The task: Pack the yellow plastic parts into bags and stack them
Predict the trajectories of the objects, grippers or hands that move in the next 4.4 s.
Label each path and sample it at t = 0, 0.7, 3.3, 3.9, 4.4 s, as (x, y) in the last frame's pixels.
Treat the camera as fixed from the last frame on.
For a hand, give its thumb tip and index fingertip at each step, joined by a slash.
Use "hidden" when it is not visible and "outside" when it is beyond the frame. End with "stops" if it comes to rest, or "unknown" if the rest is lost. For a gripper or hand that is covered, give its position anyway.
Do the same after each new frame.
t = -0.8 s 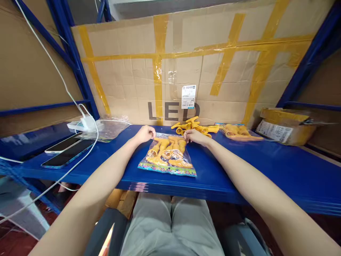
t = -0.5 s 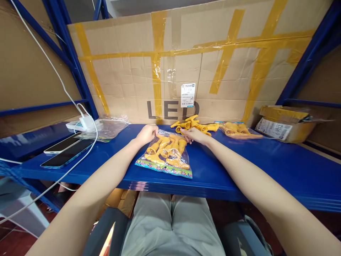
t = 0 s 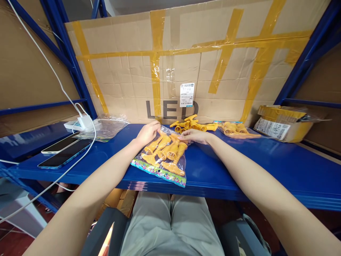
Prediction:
clear bag full of yellow parts: (163, 154) (164, 148) (235, 125) stops
left hand: (155, 129)/(158, 133) (150, 126)/(154, 129) (144, 128)/(149, 131) (146, 131)/(150, 133) (146, 133)/(147, 130)
right hand: (177, 139)/(179, 142) (175, 128)/(171, 128) (231, 124)/(249, 115) (224, 125)/(231, 122) (223, 125)/(232, 121)

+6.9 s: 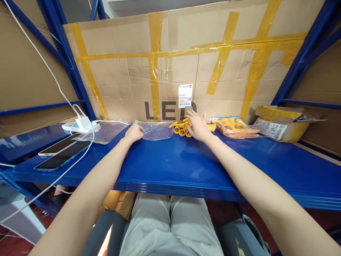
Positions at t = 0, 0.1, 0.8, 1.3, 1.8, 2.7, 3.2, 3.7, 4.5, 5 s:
clear bag with colorful header: (153, 131) (152, 131) (149, 132) (145, 131) (144, 131) (143, 132) (143, 132) (143, 134) (143, 134) (139, 135)
yellow plastic part: hidden hidden hidden hidden hidden (194, 115) (169, 128) (171, 137) stops
left hand: (140, 136)/(145, 132) (138, 136)/(143, 133) (140, 135)/(139, 136) (140, 136)/(136, 136) (140, 135)/(139, 135) (141, 137)/(139, 136) (140, 139)/(148, 136) (147, 135)/(147, 137) (157, 134)/(149, 132) (164, 136)/(156, 133)
right hand: (187, 124)/(184, 117) (183, 128)/(178, 121) (180, 134)/(181, 131) (186, 134)/(189, 129) (186, 134)/(188, 131) (195, 116)/(198, 113) (176, 130)/(176, 125) (178, 141)/(175, 136) (178, 142)/(175, 134) (181, 139)/(180, 137)

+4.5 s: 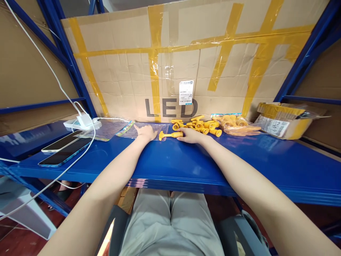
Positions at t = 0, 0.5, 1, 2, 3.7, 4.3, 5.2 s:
clear bag with colorful header: (143, 131) (139, 132) (138, 132) (140, 131) (165, 133) (168, 135) (168, 136)
yellow plastic part: (171, 134) (172, 134) (173, 130) (172, 131) (164, 136) (161, 137) (159, 140)
left hand: (157, 131)/(149, 129) (165, 133)/(157, 130) (164, 136)/(157, 131) (164, 127)/(164, 128) (148, 125)/(151, 130) (150, 127)/(151, 129) (155, 132)/(155, 130)
right hand: (178, 139)/(175, 131) (181, 136)/(180, 134) (180, 133)/(180, 131) (172, 134)/(171, 130) (170, 139)/(172, 137) (169, 142)/(166, 136) (167, 144)/(164, 138)

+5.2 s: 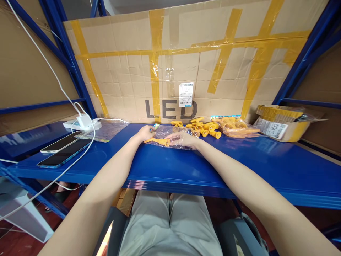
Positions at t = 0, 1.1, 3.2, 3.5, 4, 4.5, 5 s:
clear bag with colorful header: (168, 137) (153, 132) (159, 140) (160, 140) (159, 140) stops
yellow plastic part: (159, 142) (145, 136) hidden (152, 143) stops
yellow plastic part: hidden (187, 125) (167, 137) (166, 136) (164, 135) (161, 134) (158, 132)
left hand: (155, 134)/(155, 131) (139, 134)/(137, 129) unknown
right hand: (167, 146)/(164, 140) (191, 125)/(186, 120) (170, 143)/(168, 136) (171, 139)/(165, 136) (170, 138)/(166, 137) (168, 138)/(164, 134) (167, 140)/(165, 138)

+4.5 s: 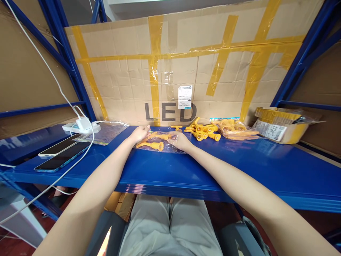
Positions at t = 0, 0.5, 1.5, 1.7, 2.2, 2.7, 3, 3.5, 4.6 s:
clear bag with colorful header: (158, 142) (156, 141) (153, 141) (152, 140) (152, 138) (153, 138) (152, 137) (154, 140) (155, 143)
yellow plastic part: (152, 146) (150, 145) (146, 145) (146, 145) (145, 143) (145, 143) (145, 143) (146, 145) (145, 147)
yellow plastic part: (160, 137) (158, 135) (154, 136) (153, 134) (149, 134) (149, 133) (150, 133) (152, 135) (154, 137)
yellow plastic part: (177, 129) (177, 129) (177, 129) (177, 129) (178, 131) (176, 123) (182, 119) (175, 136) (171, 137)
left hand: (150, 125)/(151, 131) (150, 129)/(148, 137) (150, 133)/(150, 136) (149, 133)/(149, 137) (145, 133)/(146, 136) (145, 133)/(146, 136) (146, 133)/(146, 137) (149, 134)/(149, 137) (153, 131)/(150, 137)
right hand: (168, 140)/(163, 136) (167, 143)/(165, 140) (162, 147)/(153, 146) (169, 138)/(163, 138) (180, 136)/(173, 130) (178, 124)/(176, 121) (180, 119)/(182, 110) (176, 138)/(172, 135) (179, 139)/(178, 139)

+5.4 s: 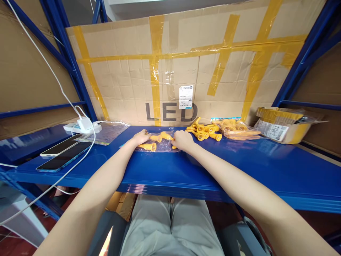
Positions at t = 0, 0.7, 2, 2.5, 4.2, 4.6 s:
yellow plastic part: (168, 137) (162, 135) (161, 135) (162, 136) (160, 134) (160, 134)
left hand: (151, 133)/(148, 133) (148, 126)/(149, 129) (150, 126)/(151, 129) (155, 132)/(155, 135) stops
right hand: (175, 140)/(174, 138) (172, 140)/(173, 134) (169, 140)/(171, 136) (168, 139)/(170, 136) (187, 127)/(189, 126) (185, 121)/(189, 117)

